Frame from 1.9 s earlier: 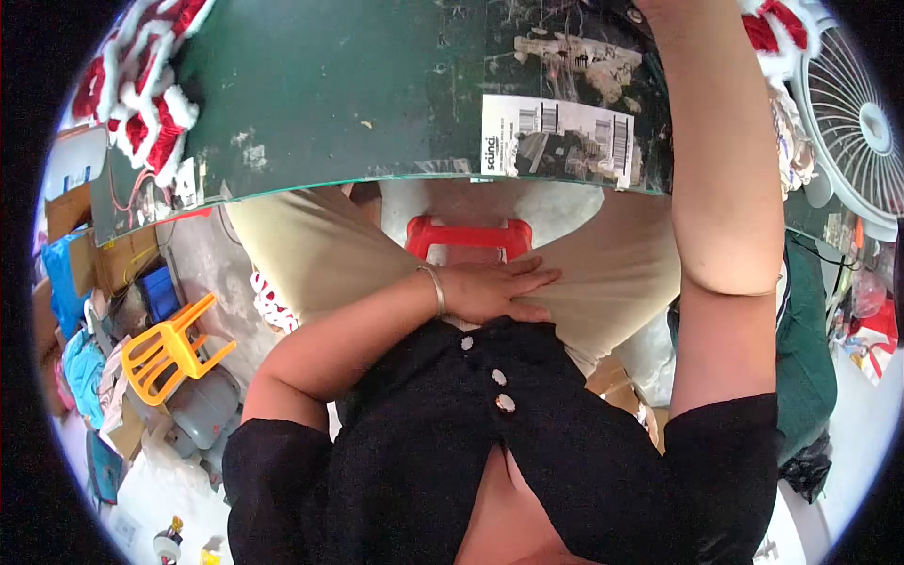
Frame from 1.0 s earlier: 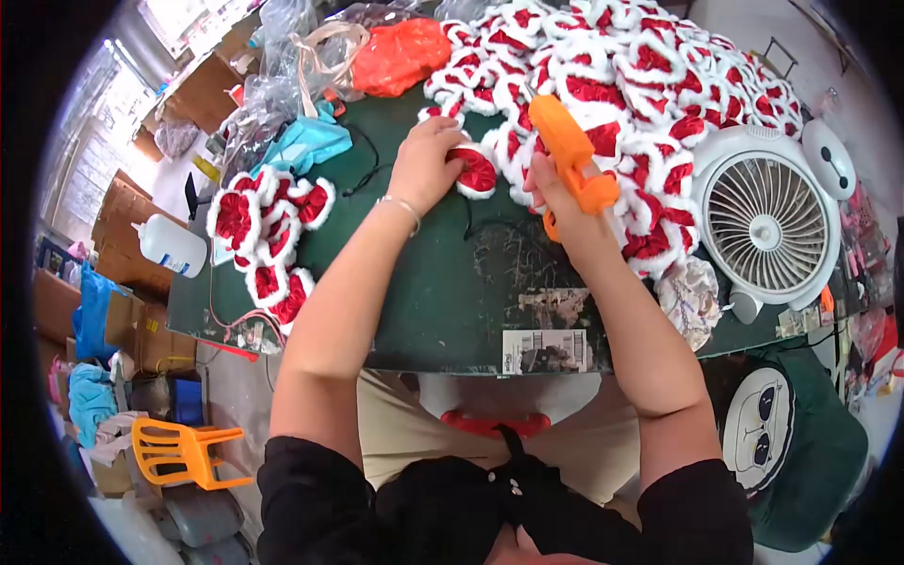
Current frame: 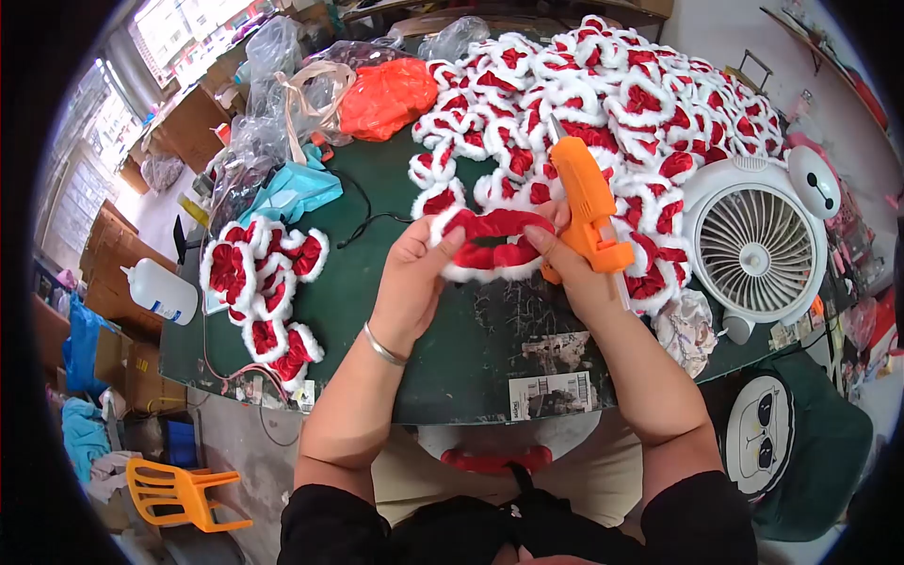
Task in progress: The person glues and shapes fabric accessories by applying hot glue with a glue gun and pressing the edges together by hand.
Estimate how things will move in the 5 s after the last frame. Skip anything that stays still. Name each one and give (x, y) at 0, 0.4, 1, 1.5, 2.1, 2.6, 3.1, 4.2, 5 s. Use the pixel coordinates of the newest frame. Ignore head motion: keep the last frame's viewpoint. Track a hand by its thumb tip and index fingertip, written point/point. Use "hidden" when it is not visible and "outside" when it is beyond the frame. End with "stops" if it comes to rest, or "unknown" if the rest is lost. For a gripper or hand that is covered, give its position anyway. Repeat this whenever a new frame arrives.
orange hot glue gun: (588, 202) (552, 224) (587, 202) (575, 206) (546, 220) (547, 219) (589, 197) (572, 212) (577, 215)
red scrunchie with white fur trim: (492, 244) (487, 273) (500, 254) (493, 248) (475, 257) (495, 268) (513, 269) (511, 286) (494, 281)
left hand: (461, 236)/(466, 214) (492, 273)/(485, 262) (462, 240)/(472, 227) (444, 231)/(449, 207) (480, 249)/(470, 230) (491, 264)/(484, 223) (482, 263)/(488, 233) (487, 294)/(495, 285) (477, 283)/(490, 261)
right hand: (529, 237)/(557, 225) (510, 272)/(523, 248) (532, 236)/(560, 228) (523, 241)/(549, 231) (505, 259)/(522, 241) (512, 269)/(518, 232) (538, 238)/(567, 225) (527, 255)/(557, 243) (525, 261)/(553, 250)

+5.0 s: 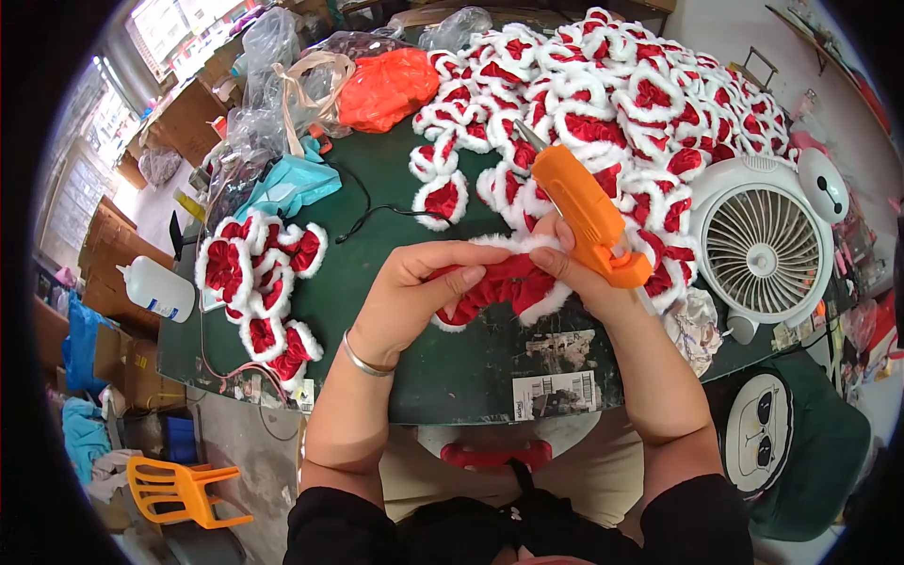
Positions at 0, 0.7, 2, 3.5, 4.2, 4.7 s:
orange hot glue gun: (586, 212) (538, 253) (542, 257) (536, 268) (534, 237) (557, 230)
red scrunchie with white fur trim: (501, 281) (461, 274) (458, 274) (457, 285) (490, 283) (500, 286)
left hand: (482, 281)/(497, 259) (449, 265)/(450, 236) (441, 272)/(449, 240) (446, 281)/(454, 250) (491, 273)/(476, 223) (489, 263)/(489, 227)
right hand: (532, 259)/(561, 247) (541, 281)/(520, 260) (538, 286)/(527, 265) (526, 313)/(531, 285) (501, 292)/(516, 246) (517, 255)/(528, 240)

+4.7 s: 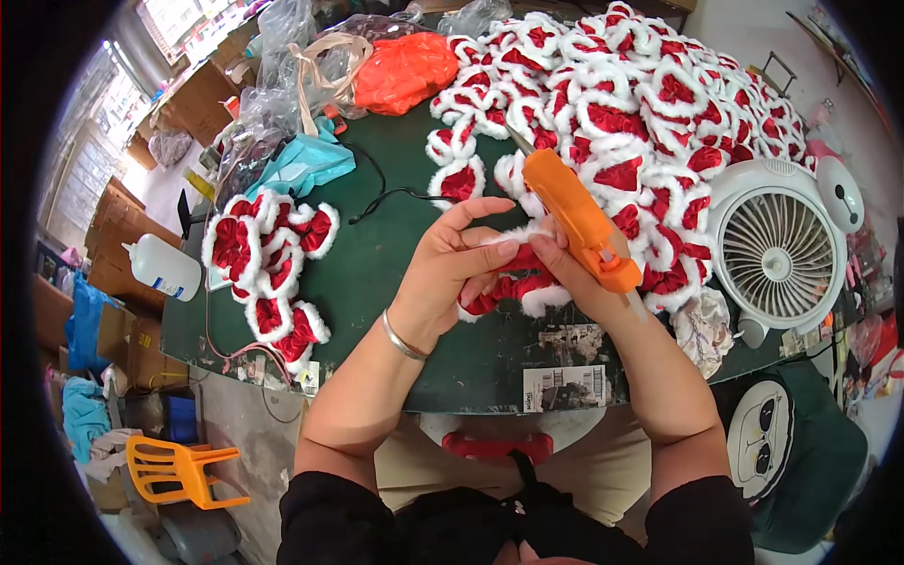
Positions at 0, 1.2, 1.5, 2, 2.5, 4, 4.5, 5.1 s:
orange hot glue gun: (578, 219) (587, 201) (603, 205) (588, 210) (590, 209) (618, 195) (602, 200) (592, 195)
red scrunchie with white fur trim: (514, 274) (307, 197) stops
red scrunchie with white fur trim: (458, 184) (463, 185) (532, 202) (544, 245) (537, 220) (556, 210) (535, 227) (525, 258)
left hand: (507, 248)/(509, 212) (451, 190)/(435, 183) (505, 208)/(501, 181) (519, 232)/(516, 207) (506, 227)/(495, 206) (536, 263)/(498, 202) (494, 232)/(489, 214) (517, 245)/(523, 221)
right hand: (536, 242)/(548, 227) (553, 215)/(550, 212) (548, 224)/(565, 179) (549, 232)/(562, 201) (550, 234)/(565, 205) (583, 228)/(596, 190) (563, 229)/(574, 189) (543, 237)/(572, 219)

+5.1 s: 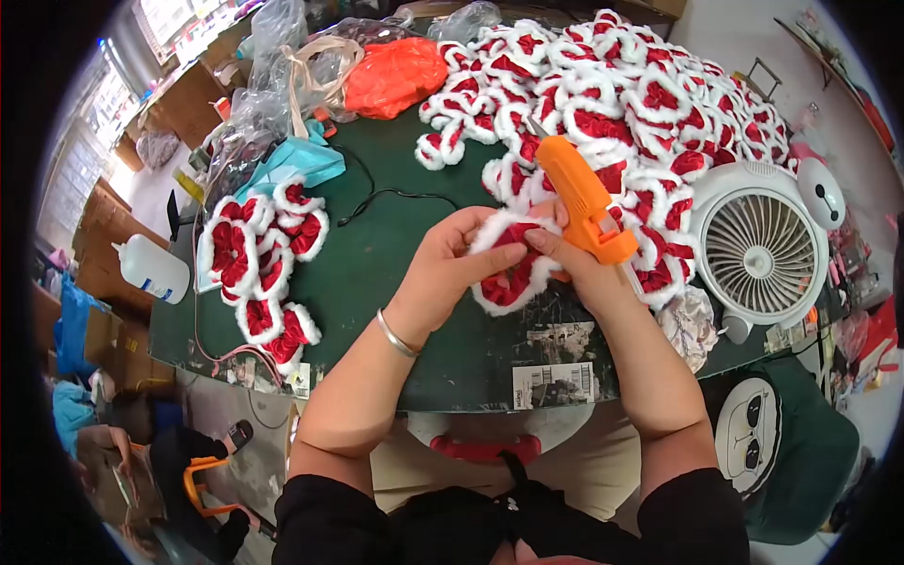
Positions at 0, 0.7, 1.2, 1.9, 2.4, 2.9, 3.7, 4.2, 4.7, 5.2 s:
orange hot glue gun: (581, 198) (565, 201) (571, 199) (569, 204) (588, 200) (579, 210) (580, 218) (567, 230) (552, 240) (558, 239)
red scrunchie with white fur trim: (514, 260) (503, 263) (506, 271) (508, 264) (506, 260) (508, 274) (499, 277) (464, 250) (445, 244) (447, 244)
left hand: (508, 246)/(514, 223) (507, 246)/(508, 233) (504, 257)/(505, 235) (500, 247)/(499, 216) (486, 233)/(483, 215) (492, 259)/(501, 247) (491, 261)/(500, 228) (471, 243)/(465, 197) (460, 237)/(445, 186) (458, 239)/(448, 188)
right hand: (533, 239)/(561, 221) (525, 249)/(533, 227) (531, 229)/(542, 224) (526, 246)/(535, 220) (543, 242)/(556, 206) (538, 253)/(546, 217) (534, 259)/(548, 232) (540, 263)/(536, 244) (546, 270)/(535, 259) (556, 270)/(535, 240)

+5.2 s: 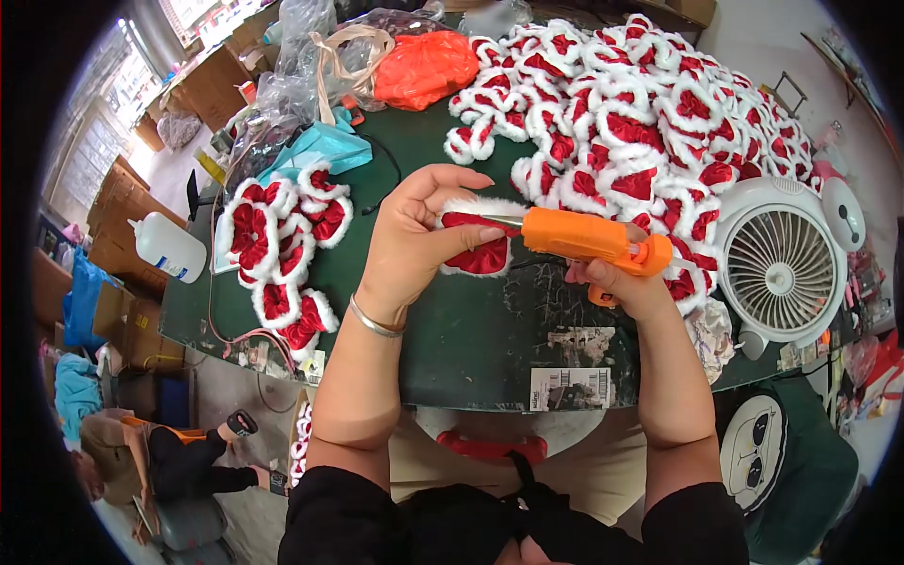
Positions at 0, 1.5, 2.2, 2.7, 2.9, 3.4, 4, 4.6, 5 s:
orange hot glue gun: (590, 240) (597, 244) (612, 234) (587, 244) (581, 246) (611, 203) (605, 210) (613, 200) (606, 204)
red scrunchie with white fur trim: (479, 237) (474, 245) (470, 238) (476, 246) (471, 245) (514, 259) (521, 273) (297, 143) (304, 167)
left hand: (490, 233)/(483, 181) (485, 238)/(481, 183) (472, 220)/(461, 174) (489, 229)/(478, 181) (487, 228)/(477, 183) (524, 240)/(515, 189) (525, 232)/(531, 203) (316, 157)/(309, 140) (388, 176)/(382, 161)
right hand: (588, 272)/(566, 239) (590, 278)/(572, 252) (594, 266)/(586, 256) (571, 280)/(566, 251) (562, 283)/(566, 255) (576, 244)/(576, 208) (561, 249)/(572, 230) (588, 205)/(575, 213) (580, 213)/(568, 213)

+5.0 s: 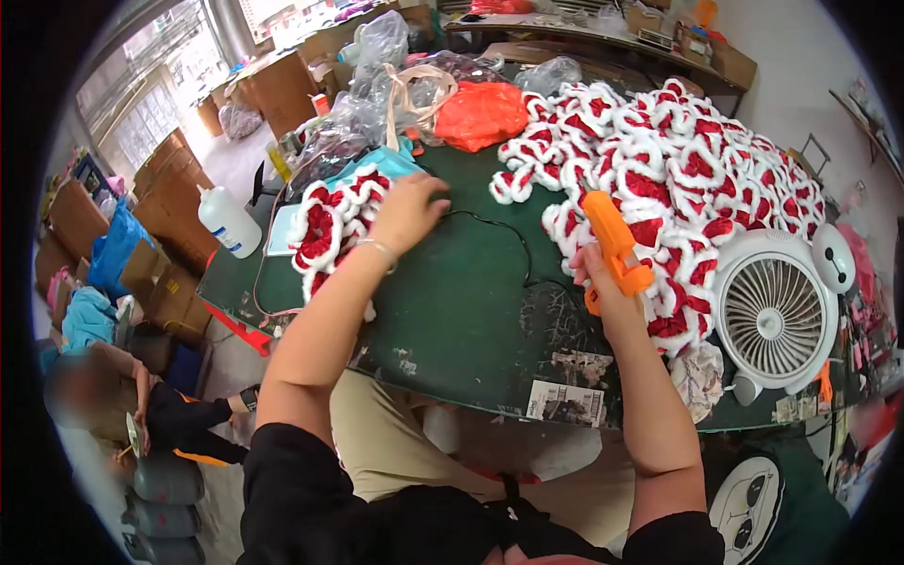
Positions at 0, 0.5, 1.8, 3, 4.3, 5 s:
orange hot glue gun: (613, 243) (616, 241) (596, 249) (595, 255) (602, 249) (625, 259)
red scrunchie with white fur trim: (513, 184) (528, 178) (544, 287) (542, 303) (550, 276) (548, 301)
left hand: (443, 201)/(440, 188) (518, 185)/(507, 173) (552, 283)/(554, 245) (547, 283)/(554, 279) (535, 263)/(541, 238) (543, 293)/(551, 279)
right hand: (590, 248)/(582, 249) (583, 251)/(591, 245) (564, 285)/(579, 258) (558, 287)/(568, 271) (564, 278)/(584, 250) (578, 291)/(594, 261)

